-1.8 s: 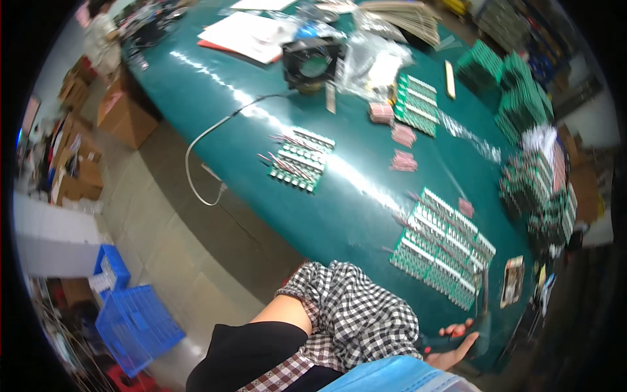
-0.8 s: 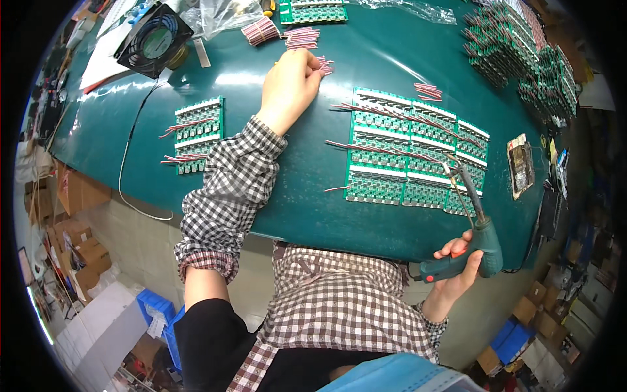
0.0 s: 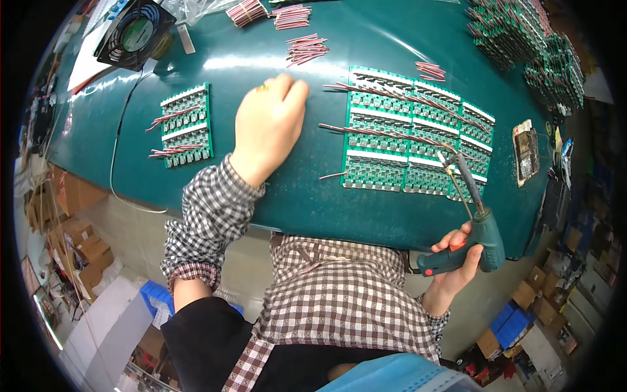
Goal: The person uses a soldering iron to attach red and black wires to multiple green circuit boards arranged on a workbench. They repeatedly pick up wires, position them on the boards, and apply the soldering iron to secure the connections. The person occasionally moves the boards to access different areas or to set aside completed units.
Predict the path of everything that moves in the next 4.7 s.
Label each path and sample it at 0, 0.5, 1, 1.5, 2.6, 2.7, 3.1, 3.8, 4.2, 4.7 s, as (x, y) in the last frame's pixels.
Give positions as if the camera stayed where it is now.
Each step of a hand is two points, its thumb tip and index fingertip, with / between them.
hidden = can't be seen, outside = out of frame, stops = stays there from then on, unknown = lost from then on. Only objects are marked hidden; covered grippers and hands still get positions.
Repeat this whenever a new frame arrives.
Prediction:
green soldering gun: (484, 228) (481, 237) (469, 250) (453, 250) (442, 248) (442, 248) (437, 248) stops
short red and black wire: hidden (301, 108) (350, 167) stops
left hand: (300, 96)/(302, 91) (298, 105)/(291, 101) (346, 166)/(344, 161) (348, 170)/(346, 169) stops
right hand: (482, 248)/(466, 224) (478, 255)/(464, 231) (462, 271)/(451, 242) (442, 273)/(435, 245) (427, 271)/(424, 251) (427, 270)/(423, 250) (422, 269)/(424, 243) (417, 268)/(414, 254) (418, 268)/(416, 253) (410, 270)/(421, 249)

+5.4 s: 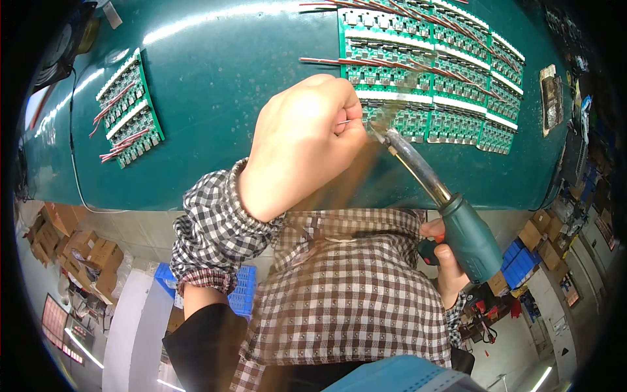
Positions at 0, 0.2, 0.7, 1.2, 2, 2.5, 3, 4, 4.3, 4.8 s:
right hand: (425, 252)/(453, 207) (426, 252)/(456, 207) (424, 252)/(445, 212) (426, 253)/(450, 212) (446, 250)/(443, 213) (426, 250)/(453, 206) stops

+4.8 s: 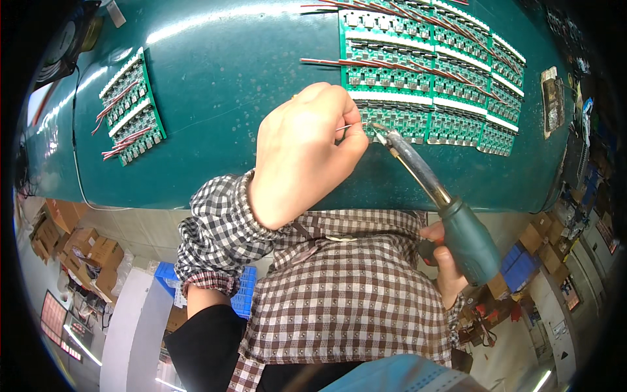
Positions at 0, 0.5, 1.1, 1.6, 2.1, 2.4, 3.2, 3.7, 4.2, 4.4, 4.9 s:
green soldering gun: (460, 222) (479, 222) (565, 195) (527, 228) (506, 226) (506, 222) (480, 219) (472, 214) stops
short red and black wire: (345, 127) (344, 127) (335, 127) (328, 127) (328, 127) (328, 127) hidden hidden (352, 130) stops
left hand: (347, 125)/(345, 123) (347, 127)/(344, 122) (328, 119)/(324, 117) (438, 185)/(443, 155) (447, 137)/(455, 134) (441, 134)/(449, 125) (347, 129)/(347, 126) stops
right hand: (422, 255)/(450, 211) (457, 252)/(458, 214) (554, 188)/(558, 184) (523, 244)/(506, 216) (502, 249)/(480, 216) (504, 244)/(480, 216) (467, 246)/(457, 213) (461, 239)/(449, 210) (453, 240)/(445, 214) stops

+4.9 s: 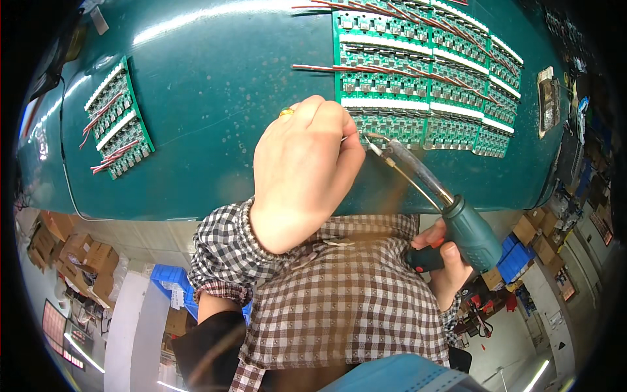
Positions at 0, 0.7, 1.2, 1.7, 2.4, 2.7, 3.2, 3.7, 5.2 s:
green soldering gun: (462, 219) (461, 217) (463, 219) (460, 218) (486, 217) (514, 198) (516, 196) stops
green circuit board panel: (383, 70) (383, 70) (383, 70) (383, 70) (383, 70) (383, 70) (380, 71) (369, 74) (375, 69)
left hand: (345, 134)/(341, 132) (345, 135)/(341, 132) (344, 136)/(341, 134) (345, 136)/(340, 134) (343, 139)/(340, 132) (370, 59)/(381, 24) (378, 41)/outside (363, 38)/outside (378, 158)/(422, 106)
right hand: (449, 246)/(441, 214) (447, 245)/(439, 216) (448, 247)/(441, 216) (444, 248)/(440, 216) (479, 240)/(463, 211) (519, 213)/(498, 193) (518, 209)/(505, 189) stops

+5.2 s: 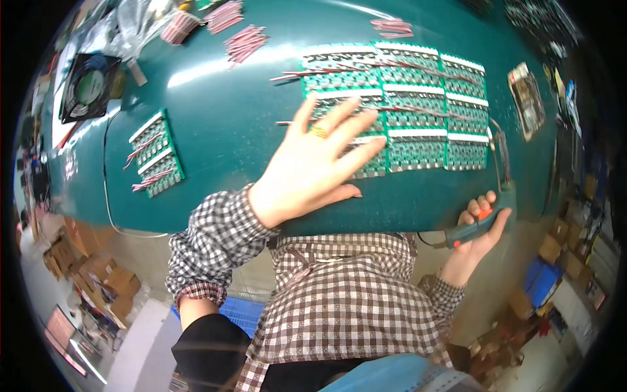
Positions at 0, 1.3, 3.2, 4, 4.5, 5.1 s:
green soldering gun: (506, 201) (520, 152) (489, 232) (466, 232) (462, 232) (457, 234)
left hand: (355, 182)/(380, 133) (269, 58)/(264, 49) (326, 160)/(325, 155) (330, 162)/(329, 161) stops
right hand: (510, 213)/(492, 198) (523, 170)/(502, 165) (487, 254)/(468, 225) (452, 257)/(442, 228) (447, 256)/(436, 234) (440, 258)/(431, 237)

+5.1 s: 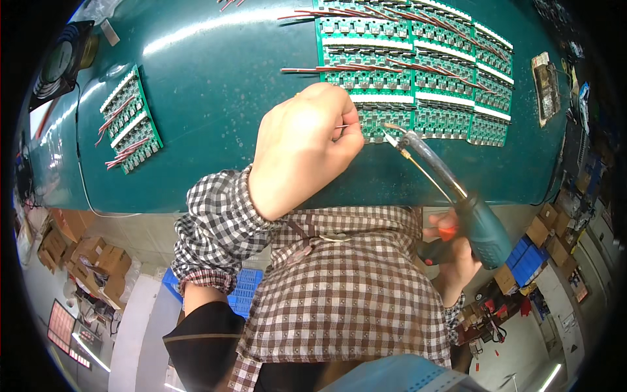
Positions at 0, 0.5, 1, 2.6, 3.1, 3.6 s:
green soldering gun: (476, 217) (466, 216) (462, 215) (457, 215) (457, 215) (464, 216)
right hand: (459, 242)/(447, 216) (444, 242)/(442, 219) (433, 242)/(437, 219) (427, 243)/(435, 218) (429, 242)/(437, 217) (438, 241)/(438, 220)

